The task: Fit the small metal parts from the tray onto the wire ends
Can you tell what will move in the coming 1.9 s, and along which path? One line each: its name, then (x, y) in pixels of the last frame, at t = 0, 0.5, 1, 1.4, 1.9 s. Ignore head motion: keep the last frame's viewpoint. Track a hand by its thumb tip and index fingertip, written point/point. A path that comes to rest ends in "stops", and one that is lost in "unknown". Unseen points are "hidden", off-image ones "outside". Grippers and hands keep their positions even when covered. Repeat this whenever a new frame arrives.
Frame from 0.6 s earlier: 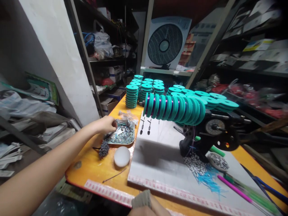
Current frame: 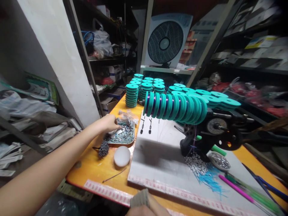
wire bundle with blue-gray beaded tips: hidden hidden (106, 186) (108, 195) outside
small metal part with blue sleeve: hidden hidden (121, 199) (122, 208) outside
left hand: (121, 127)/(115, 128) (118, 129)/(116, 129) (123, 195)/(125, 196) (124, 202)/(123, 200) (122, 213)/outside

